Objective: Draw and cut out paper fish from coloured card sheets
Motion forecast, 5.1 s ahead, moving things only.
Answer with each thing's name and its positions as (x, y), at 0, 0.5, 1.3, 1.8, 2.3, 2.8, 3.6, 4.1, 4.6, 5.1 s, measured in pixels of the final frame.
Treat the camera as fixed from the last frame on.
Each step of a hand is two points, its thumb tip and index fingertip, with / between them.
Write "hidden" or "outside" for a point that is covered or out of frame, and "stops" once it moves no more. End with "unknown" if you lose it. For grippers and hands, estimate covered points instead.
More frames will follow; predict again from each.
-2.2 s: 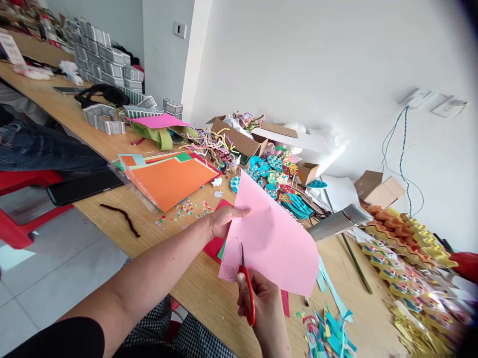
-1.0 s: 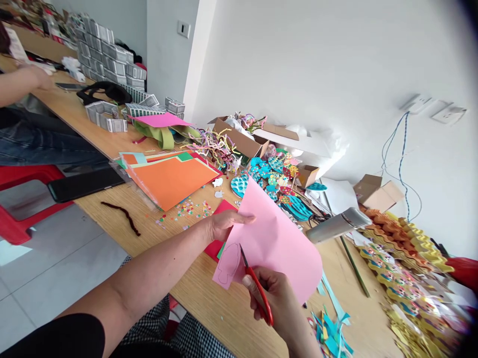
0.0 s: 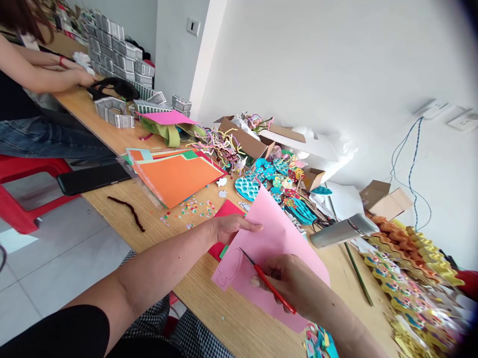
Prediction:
red-handled scissors: (267, 281) (264, 278) (258, 273) (255, 270) (254, 269) (252, 268) (251, 267) stops
right hand: (252, 274)/(275, 293) (250, 274)/(273, 293) (246, 269)/(277, 290) (244, 263)/(272, 286) (244, 262)/(274, 287) (246, 260)/(268, 287) (252, 259)/(262, 281) stops

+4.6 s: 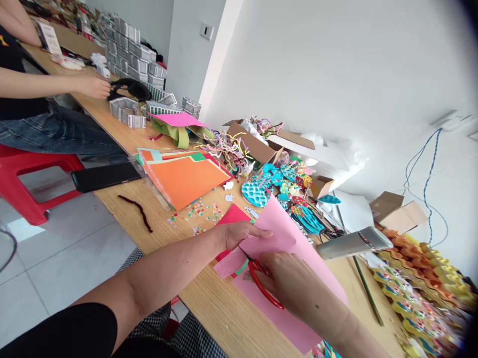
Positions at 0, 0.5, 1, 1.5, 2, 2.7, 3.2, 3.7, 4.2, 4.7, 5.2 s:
large light pink card sheet: (284, 248) (284, 248) (285, 249) (285, 249) (279, 220) (279, 192) (222, 143) (245, 216) (263, 271) (271, 257) (271, 223)
red-handled scissors: (258, 276) (258, 276) (258, 275) (257, 320) (244, 333) (257, 334) (257, 334) (257, 334) hidden hidden hidden
small pink card piece: hidden hidden hidden (218, 264) (218, 264) (213, 280) (254, 273) (284, 222) hidden hidden hidden
left hand: (271, 236)/(276, 241) (271, 235)/(275, 242) (273, 236)/(278, 243) (266, 218)/(270, 224) (259, 199)/(266, 205) (243, 171)/(251, 172) (195, 135)/(193, 117) unknown
right hand: (260, 267)/(267, 289) (261, 267)/(270, 291) (257, 267)/(263, 286) (255, 321)/(266, 329) (247, 341)/(248, 330) (200, 318)/(200, 295) (275, 288)/(259, 278) (299, 230)/(290, 225) (317, 229)/(283, 243) (319, 249)/(298, 226) unknown

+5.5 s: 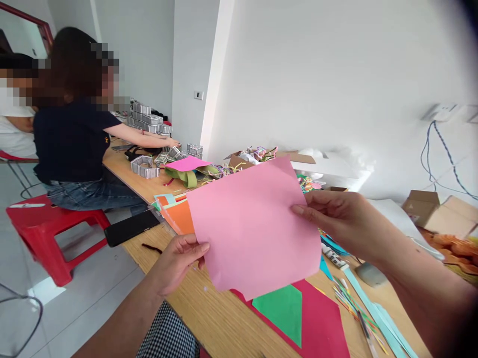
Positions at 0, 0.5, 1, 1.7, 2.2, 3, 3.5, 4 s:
large light pink card sheet: (255, 227) (251, 240) (250, 245) (214, 212) (195, 203) (193, 212) stops
red-handled scissors: hidden hidden hidden hidden hidden outside outside (363, 293)
left hand: (212, 246)/(213, 253) (209, 240)/(208, 247) (169, 220)/(195, 231) (183, 213)/(182, 214) (186, 214)/(183, 218) (194, 230)/(187, 222) (232, 255)/(230, 241) (287, 295)/(290, 297)

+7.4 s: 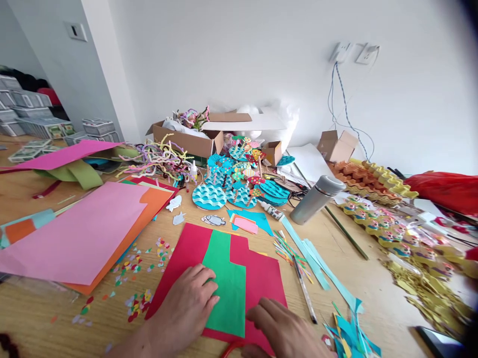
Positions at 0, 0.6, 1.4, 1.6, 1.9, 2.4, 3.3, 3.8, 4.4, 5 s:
green card sheet: (226, 285) (226, 285) (226, 285) (226, 285) (226, 285) (226, 285) (226, 285) (222, 279) (217, 261) (220, 284)
left hand: (214, 293)/(221, 294) (213, 297)/(220, 296) (214, 301)/(219, 297) (214, 300)/(219, 296) (212, 296)/(215, 293) (212, 294)/(216, 291) (212, 294)/(217, 290) (208, 269)/(205, 241) (201, 256)/(199, 240) (192, 257)/(193, 234)
right hand: (248, 342)/(247, 331) (265, 268)/(270, 258) (245, 275)/(245, 259) (239, 285)/(238, 265) (239, 279)/(240, 271) (241, 278)/(237, 260) (242, 272)/(243, 275) (243, 259)/(248, 266) (241, 273)/(247, 274) (259, 256)/(266, 267)

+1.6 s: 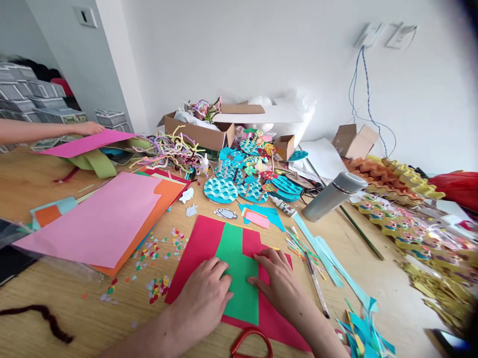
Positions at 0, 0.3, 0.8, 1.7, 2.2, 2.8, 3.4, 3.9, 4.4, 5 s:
green card sheet: (238, 274) (238, 274) (238, 274) (238, 274) (238, 271) (235, 254) (237, 277) (232, 279) stops
left hand: (229, 290)/(233, 286) (227, 286)/(230, 283) (227, 284)/(231, 282) (227, 284)/(232, 281) (224, 260)/(221, 233) (219, 248)/(214, 232) (208, 248)/(207, 226) (200, 247)/(201, 225) (219, 290)/(227, 286) (225, 291)/(224, 282)
right hand: (252, 277)/(251, 258) (252, 271)/(253, 263) (254, 271)/(250, 254) (255, 265)/(256, 267) (259, 253)/(263, 260) (259, 267)/(264, 268) (276, 250)/(282, 261) (263, 277)/(259, 272) (260, 272)/(260, 278) (181, 201)/(188, 189)

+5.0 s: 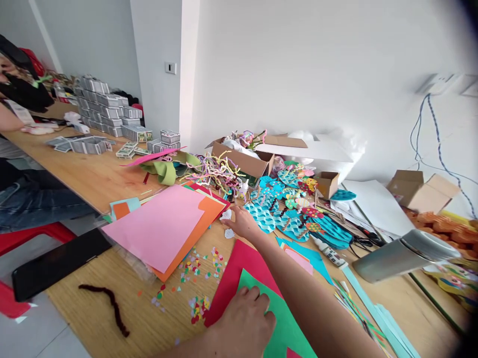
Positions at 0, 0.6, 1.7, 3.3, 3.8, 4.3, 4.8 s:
white paper fish template: (226, 215) (240, 203) (310, 326) (313, 312) (312, 324) (311, 344) (310, 343)
left hand: (266, 339)/(263, 326) (267, 338)/(264, 327) (261, 321)/(272, 334) unknown
right hand: (223, 221)/(229, 211) (234, 213)/(232, 216) (331, 322)/(330, 341) (339, 318)/(332, 326) (335, 326)/(336, 343) (330, 349)/outside (321, 345)/outside

